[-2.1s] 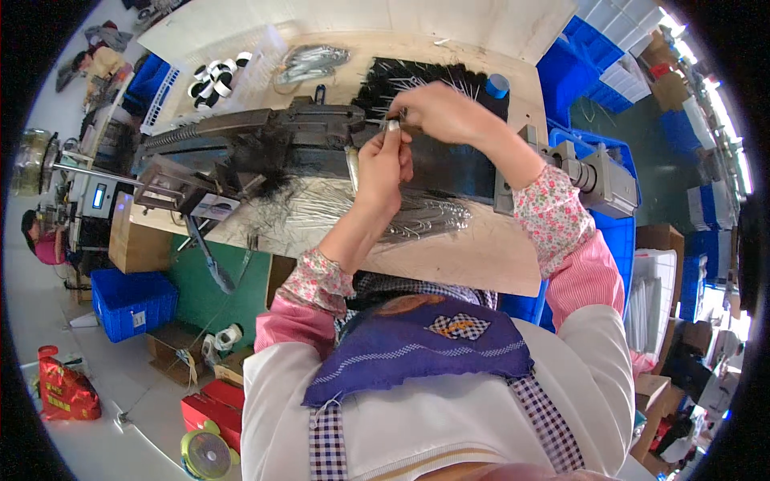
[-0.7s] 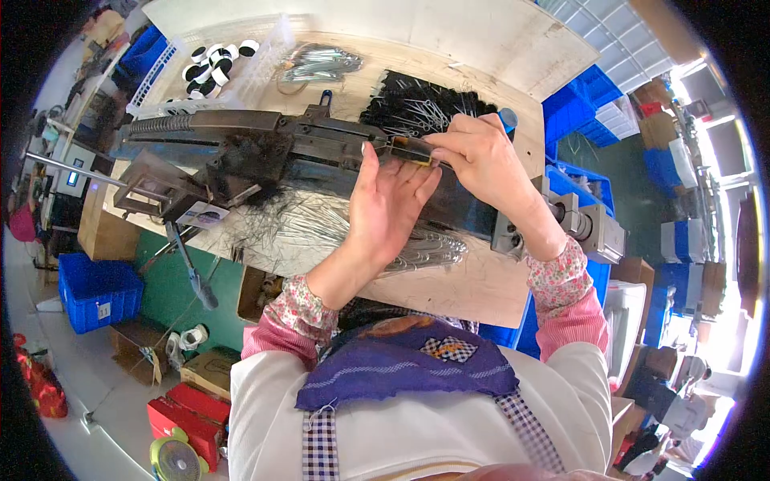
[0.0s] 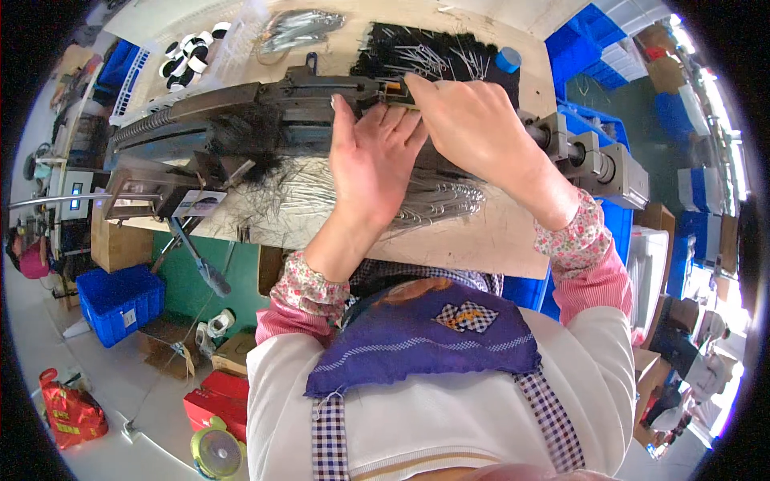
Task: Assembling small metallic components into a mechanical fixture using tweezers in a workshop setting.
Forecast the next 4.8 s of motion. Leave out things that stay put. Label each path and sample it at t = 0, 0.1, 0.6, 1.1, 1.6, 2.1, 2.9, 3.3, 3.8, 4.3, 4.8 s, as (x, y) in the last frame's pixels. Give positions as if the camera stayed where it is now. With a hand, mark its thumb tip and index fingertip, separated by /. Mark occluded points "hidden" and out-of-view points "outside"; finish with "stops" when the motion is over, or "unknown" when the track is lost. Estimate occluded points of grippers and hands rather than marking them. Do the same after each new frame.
small yellow grooved block: (396, 93) (406, 101) (435, 134) (443, 135) stops
flat grey metal blade tool: hidden hidden hidden hidden (503, 161) (445, 111) (444, 99) (386, 90) (400, 59) (433, 69) (395, 82)
whitish tape-wrapped clamp lever: (386, 167) (386, 167) (386, 167) (386, 167) (386, 167) (386, 167) (386, 167) (386, 167) (296, 140) stops
blue-grey lever handle: (212, 277) (212, 277) (212, 277) (166, 285) (215, 277) stops
U-shaped metal wire: hidden hidden hidden (500, 170) (445, 173) (362, 94) (425, 92) hidden hidden hidden hidden
left hand: (335, 96)/(392, 113) (340, 91)/(394, 109) (420, 136)/(431, 134) (177, 287)/(143, 284) (434, 233)/(439, 214) (396, 155)/(411, 168) (404, 108)/(404, 107) (328, 153)/(360, 168) (275, 119)/(316, 123) (277, 118)/(327, 123) (273, 117)/(332, 120)
right hand: (433, 108)/(421, 85) (433, 109)/(424, 90) (447, 229)/(442, 220) (539, 169)/(538, 156) (463, 168)/(458, 158) (463, 121)/(463, 111) (443, 111)/(441, 97) (383, 103)/(382, 86) (376, 68)/(384, 52) (417, 90)/(429, 77) (393, 99)/(397, 90)

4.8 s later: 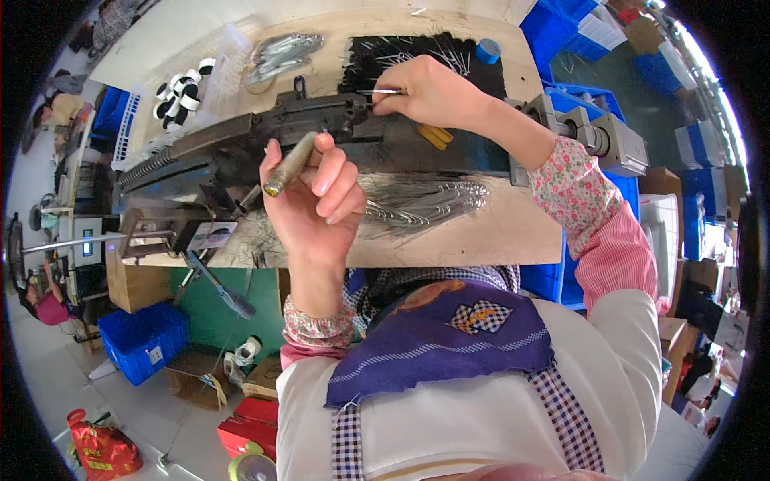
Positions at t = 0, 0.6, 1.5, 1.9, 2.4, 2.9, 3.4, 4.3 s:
small yellow grooved block: (434, 136) (434, 136) (471, 196) (509, 188) (416, 109) (396, 106) (398, 109) (388, 105)
flat grey metal blade tool: (380, 93) (367, 104) (472, 180) (452, 131) (420, 71) (409, 81) (401, 99) hidden
whitish tape-wrapped clamp lever: (290, 165) (381, 158) (372, 171) stops
left hand: (270, 143)/(325, 138) (399, 170)/(389, 163) (279, 196)/(302, 196) (415, 110)/(429, 127) (397, 111)/(415, 123) (344, 111)/(407, 95) (347, 114)/(403, 102) (348, 101)/(395, 102)
right hand: (380, 109)/(383, 99) (372, 116)/(375, 105) (472, 180)/(481, 172) (515, 176)/(507, 166) (419, 96)/(410, 94) (437, 89)/(414, 72) (430, 97)/(423, 94) (421, 114)/(421, 101)

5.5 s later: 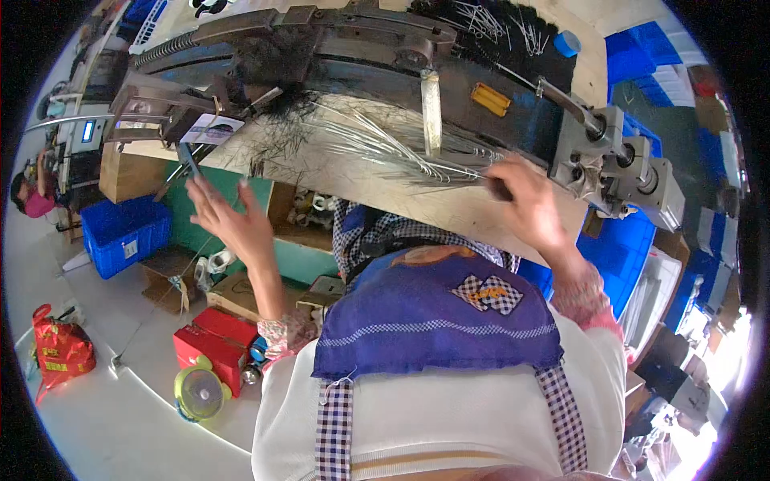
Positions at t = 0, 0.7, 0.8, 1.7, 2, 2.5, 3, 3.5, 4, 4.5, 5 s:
small yellow grooved block: (490, 99) (490, 99) (490, 99) (490, 99) (490, 99) (478, 91) (514, 162) (548, 77) (482, 60) (448, 44) (464, 57)
flat grey metal blade tool: (498, 188) (508, 79) (502, 78) (498, 50) (448, 42) (474, 118) (516, 149) (511, 86) (498, 24) (456, 54) (469, 43)
blue-grey lever handle: (192, 168) (217, 210) stops
U-shaped metal wire: (463, 172) (454, 109) (387, 50) (457, 46) (466, 53) (479, 64) (479, 64) (479, 64) (479, 64) hidden hidden
left hand: (234, 184)/(192, 177) (484, 146)/(489, 163) (454, 85)/(479, 109) (436, 42)/(454, 36) (349, 70)/(376, 74) (302, 103)/(328, 116) (306, 94)/(327, 100) (472, 55)/(481, 74) (464, 50)/(490, 77) (411, 38)/(479, 48) (409, 36)/(476, 51)
right hand: (496, 188)/(492, 175) (530, 82)/(528, 74) (526, 88)/(523, 76) (487, 58)/(487, 43) (448, 50)/(452, 37) (486, 109)/(480, 102) (518, 143)/(534, 139) (578, 84)/(572, 67) (493, 48)/(480, 42) (494, 71)/(475, 47) (501, 58)/(492, 48)

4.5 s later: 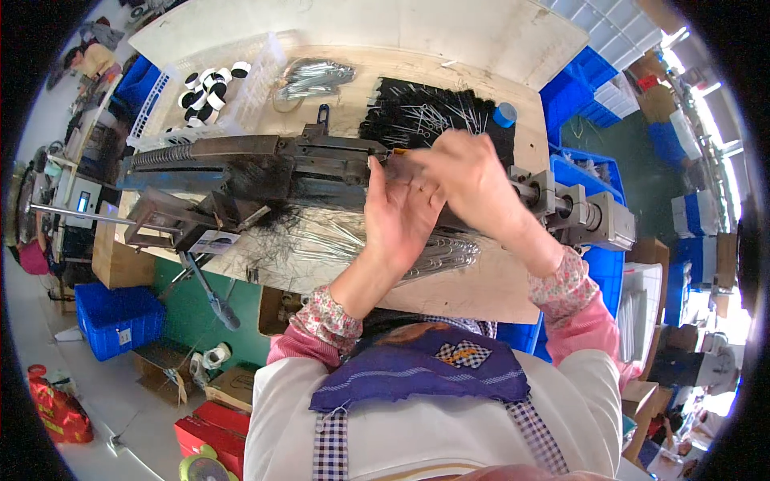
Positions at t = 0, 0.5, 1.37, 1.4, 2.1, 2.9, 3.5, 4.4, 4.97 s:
small yellow grooved block: (399, 153) (413, 164) (414, 166) (414, 171) (442, 191) stops
flat grey metal blade tool: (404, 167) (414, 153) hidden hidden (356, 262) (515, 243) (453, 178) (419, 162) (396, 152)
blue-grey lever handle: (223, 310) (223, 310) (223, 310) (223, 310) (186, 317) (229, 310) stops
U-shaped metal wire: hidden hidden hidden hidden hidden (440, 268) (148, 208) (462, 177) (449, 169)
left hand: (368, 157)/(424, 153) (366, 158)/(421, 159) (383, 152)/(408, 157) (386, 157)/(408, 159) (196, 317)/(158, 312) (435, 285)/(431, 270) (158, 204)/(206, 166) (458, 188)/(457, 192) (325, 194)/(356, 207)
right hand: (437, 175)/(418, 158) (441, 160)/(433, 153) (448, 184)/(448, 165) (453, 188)/(452, 168) (372, 252)/(368, 248) (510, 243)/(496, 212) (478, 180)/(478, 174) (481, 163)/(485, 153) (397, 158)/(398, 144)

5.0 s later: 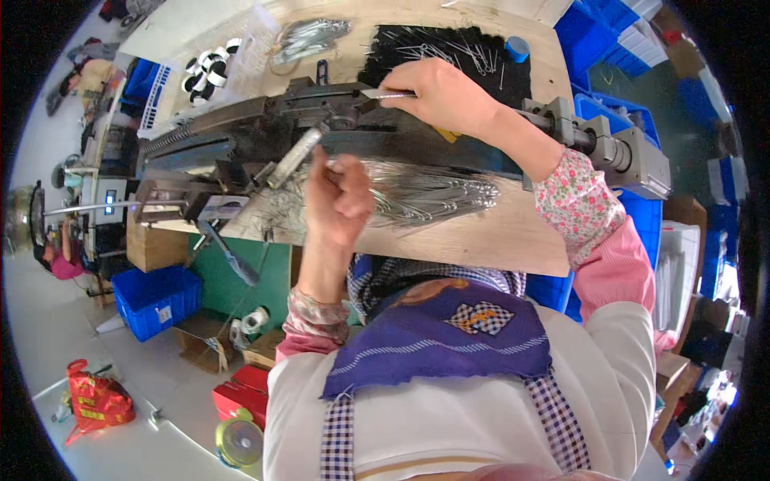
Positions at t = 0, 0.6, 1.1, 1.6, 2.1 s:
small yellow grooved block: (446, 133) (441, 126) (504, 207) (447, 73) (426, 97)
flat grey metal blade tool: (386, 94) (438, 139) (504, 187) (431, 60) (423, 60)
U-shaped metal wire: (453, 108) (435, 100) stops
left hand: (317, 145)/(347, 153) (250, 187)/(273, 188) (372, 137)/(391, 146) (412, 102)/(425, 117) (393, 90)/(442, 92)
right hand: (387, 99)/(388, 86) (452, 136)/(448, 115) (495, 194)/(508, 186) (467, 73)/(447, 55) (424, 85)/(412, 80)

